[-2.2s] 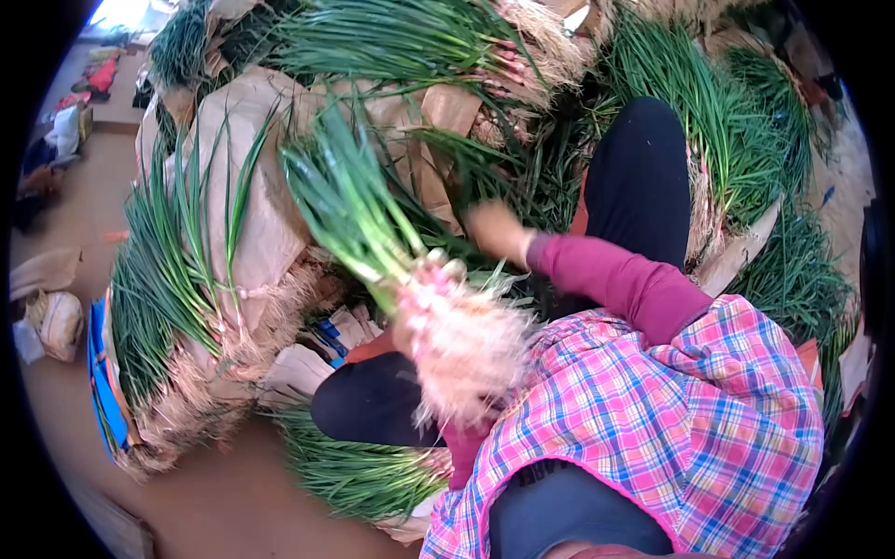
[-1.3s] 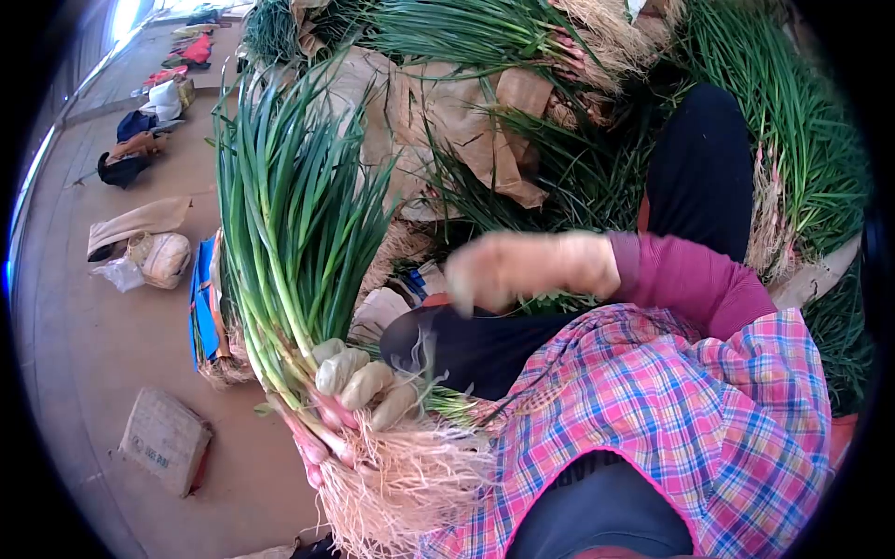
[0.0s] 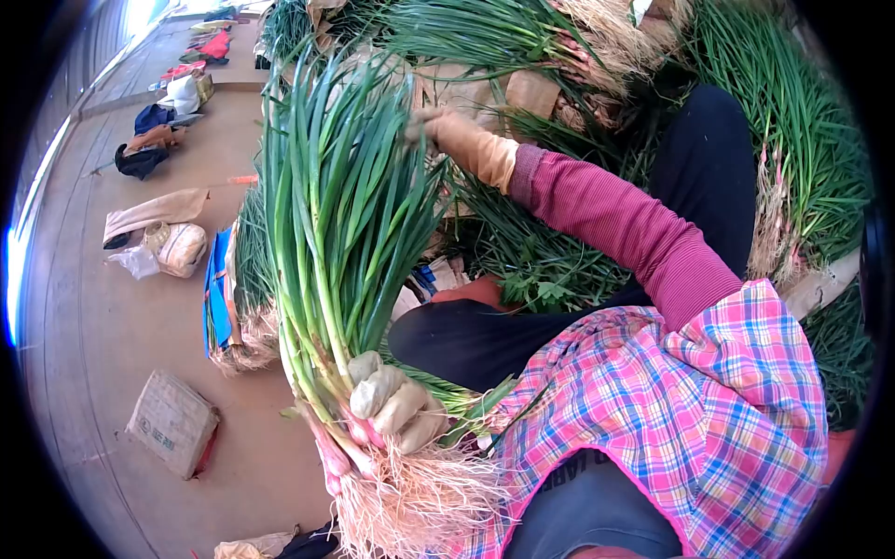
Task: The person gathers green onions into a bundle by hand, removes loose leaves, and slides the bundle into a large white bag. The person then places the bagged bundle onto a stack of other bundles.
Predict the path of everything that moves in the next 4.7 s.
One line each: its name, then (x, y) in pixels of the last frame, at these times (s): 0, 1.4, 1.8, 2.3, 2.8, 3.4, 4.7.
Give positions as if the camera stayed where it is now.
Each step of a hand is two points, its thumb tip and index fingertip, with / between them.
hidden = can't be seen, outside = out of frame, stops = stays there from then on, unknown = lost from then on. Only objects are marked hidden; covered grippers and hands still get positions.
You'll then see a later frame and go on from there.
large bunch of green onions: (343, 314) (342, 330) (329, 349) (379, 298) (416, 287) (436, 270) (374, 226)
left hand: (316, 433)/(327, 411) (315, 461)/(333, 427) (313, 462)/(332, 427) (388, 376)/(411, 360) (494, 376)/(510, 359) (459, 392)/(480, 340) (340, 245)/(321, 209)
right hand: (405, 128)/(402, 130) (406, 172)/(397, 165) (514, 163)/(510, 161) (469, 69)/(458, 67) (420, 78)/(415, 75) (421, 81)/(429, 66) (603, 306)/(604, 296)

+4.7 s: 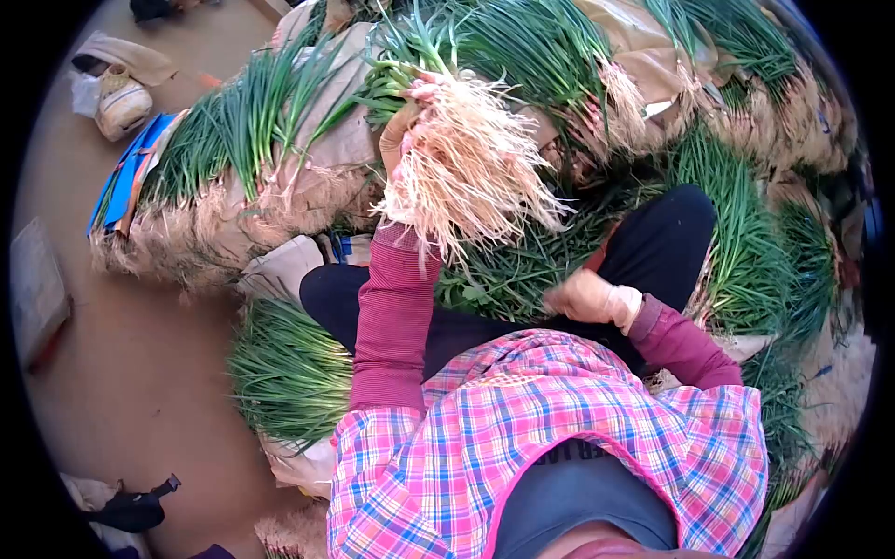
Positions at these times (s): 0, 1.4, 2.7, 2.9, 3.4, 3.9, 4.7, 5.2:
large bunch of green onions: (447, 112) (474, 189) (260, 349) (298, 377) (310, 375) hidden hidden hidden
left hand: (408, 106)/(407, 72) (480, 204)/(491, 185) (286, 358)/(299, 350) (331, 370)/(336, 363) (323, 398)/(326, 405) (306, 345)/(301, 333) stops
right hand: (550, 301)/(549, 296) (537, 175)/(533, 173) (265, 337)/(248, 314) (312, 364)/(304, 345) (332, 360)/(323, 331) (334, 363)/(318, 339) (272, 332)/(276, 331) (263, 337)/(267, 332)

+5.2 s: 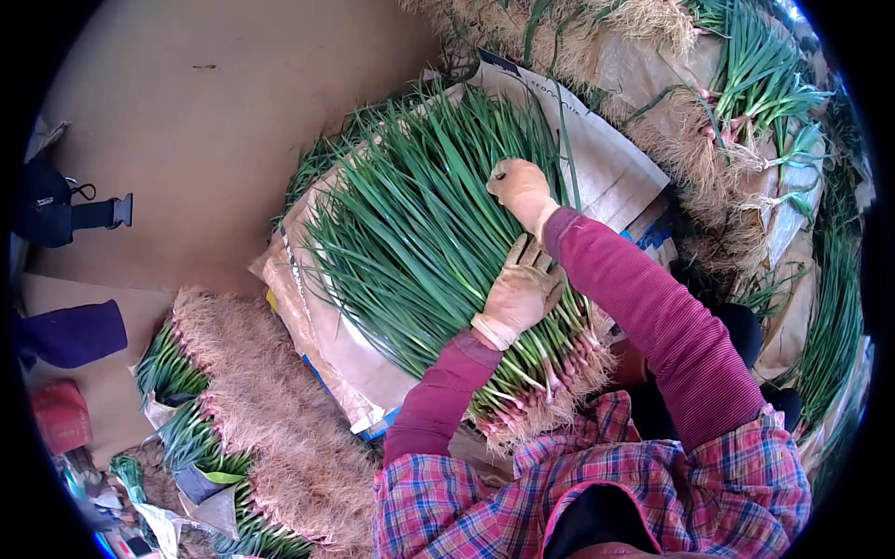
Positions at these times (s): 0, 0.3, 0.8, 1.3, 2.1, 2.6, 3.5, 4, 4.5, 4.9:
small bunch of green onions: (756, 152) (756, 152) (756, 152) (756, 152) (756, 152) (756, 152) (749, 154) (752, 195) (749, 167) (742, 160)
left hand: (560, 282)/(558, 264) (563, 284)/(563, 262) (561, 281)/(565, 255) (561, 281)/(564, 257) (560, 287)/(578, 269) (705, 322)/(716, 301) (765, 187)/(769, 164) (762, 184)/(759, 167) (713, 213)/(711, 201) (721, 136)/(716, 126)
right hand: (492, 178)/(501, 177) (501, 159)/(500, 157) (496, 115)/(502, 114) (539, 30)/(534, 26) (668, 392)/(670, 387) (811, 468)/(814, 464) (786, 191)/(770, 185) (795, 214)/(786, 196) (781, 187)/(772, 164) (775, 158)/(769, 151)

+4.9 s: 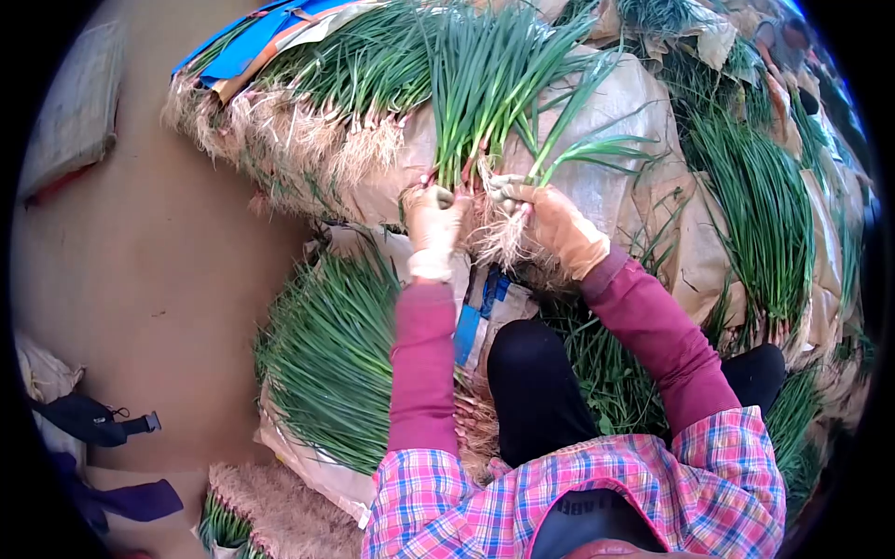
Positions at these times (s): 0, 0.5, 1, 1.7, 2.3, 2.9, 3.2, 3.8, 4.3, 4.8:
medium bunch of green onions: (466, 119) (463, 145) (466, 144) (431, 129) (455, 114) (461, 106) (467, 139) (557, 177) (657, 350) (657, 345)
small bunch of green onions: (538, 168) (514, 160) (516, 159) (592, 155) (560, 151) (560, 152) (553, 155) (642, 200) hidden hidden
left hand: (458, 199)/(448, 196) (470, 226)/(459, 225) (473, 233)/(472, 223) (438, 184)/(435, 166) (457, 152)/(454, 136) (464, 133)/(458, 130) (488, 190)/(483, 178) (621, 236)/(622, 218) (660, 408)/(664, 401) (663, 403)/(665, 400)
right hand: (500, 179)/(491, 178) (482, 178)/(478, 176) (480, 178)/(475, 180) (564, 175)/(564, 181) (535, 175)/(527, 180) (537, 175)/(530, 181) (528, 173)/(522, 176) (634, 226)/(617, 215) (677, 416)/(674, 404) (682, 409)/(676, 407)

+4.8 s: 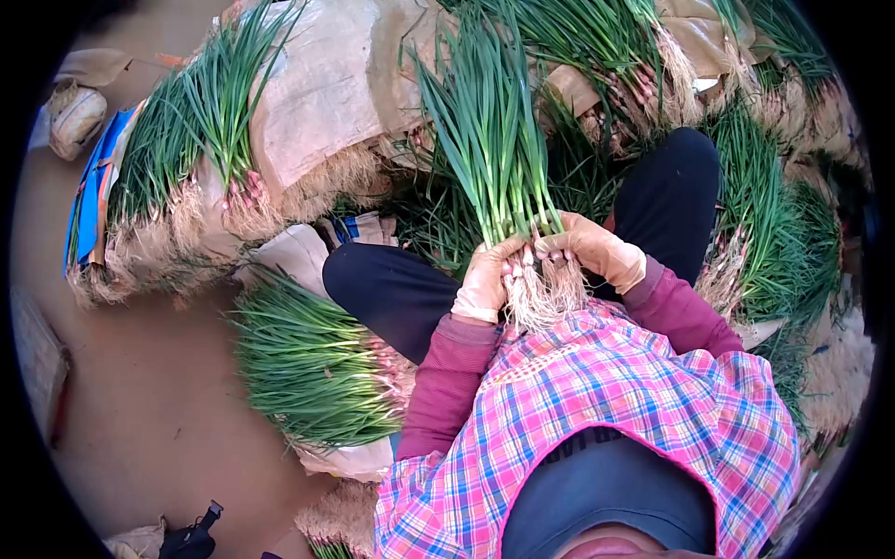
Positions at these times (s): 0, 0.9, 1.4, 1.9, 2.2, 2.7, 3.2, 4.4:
medium bunch of green onions: (503, 182) (512, 186) (511, 183) (508, 182) (502, 182) (510, 187) (500, 203) (339, 388)
left hand: (521, 236)/(522, 231) (535, 237)/(545, 232) (540, 238)/(554, 227) (530, 245)/(548, 224) (517, 245)/(545, 236) (532, 239)/(548, 228) (529, 256)/(535, 250) (369, 406)/(366, 402)
right hand: (538, 231)/(532, 233) (553, 211)/(539, 188) (563, 269)/(568, 256) (563, 228)/(551, 206) (540, 232)/(527, 224) (569, 230)/(564, 222) (534, 262)/(517, 252) (367, 361)/(362, 348)

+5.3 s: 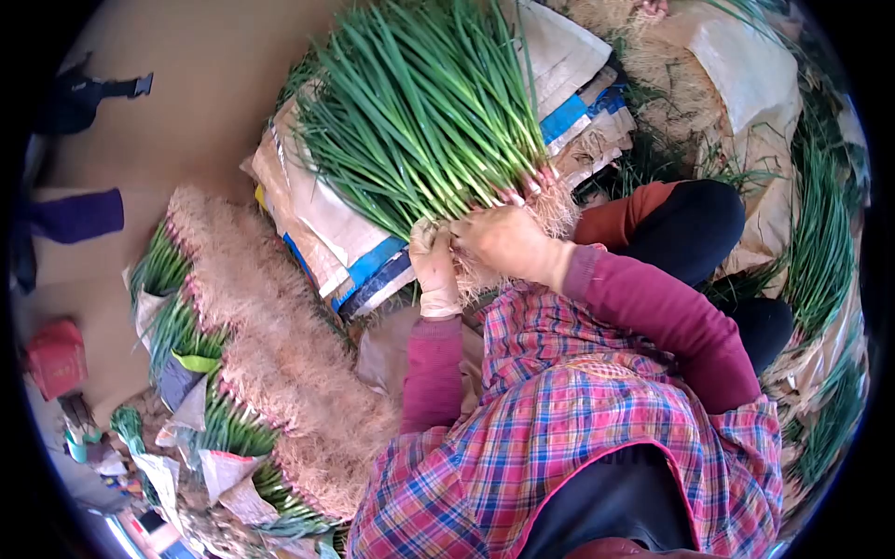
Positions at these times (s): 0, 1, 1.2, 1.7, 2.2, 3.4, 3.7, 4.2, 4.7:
thick bundle of green onions: (434, 140) (436, 141) (432, 141) (446, 144) (482, 139) (475, 136) (451, 124) (647, 250) (609, 400)
white printed sack wrapper: (434, 133) (444, 130) (432, 126) (425, 118) (429, 99) (393, 52) (334, 39) (521, 190) (451, 446)
left hand: (447, 225)/(442, 213) (326, 247)/(323, 243) (314, 232)/(298, 205) (338, 187)/(344, 164) (330, 173)/(338, 155) (417, 32)/(411, 29) (350, 15)/(361, 11) (708, 212)/(701, 167) outside
right hand: (475, 232)/(469, 224) (597, 58)/(601, 44) (600, 49)/(603, 45) (568, 33)/(566, 26) (577, 0)/(565, 0) (661, 252)/(661, 230) (758, 199)/(765, 184) (663, 267)/(629, 228) (625, 343)/(590, 327)

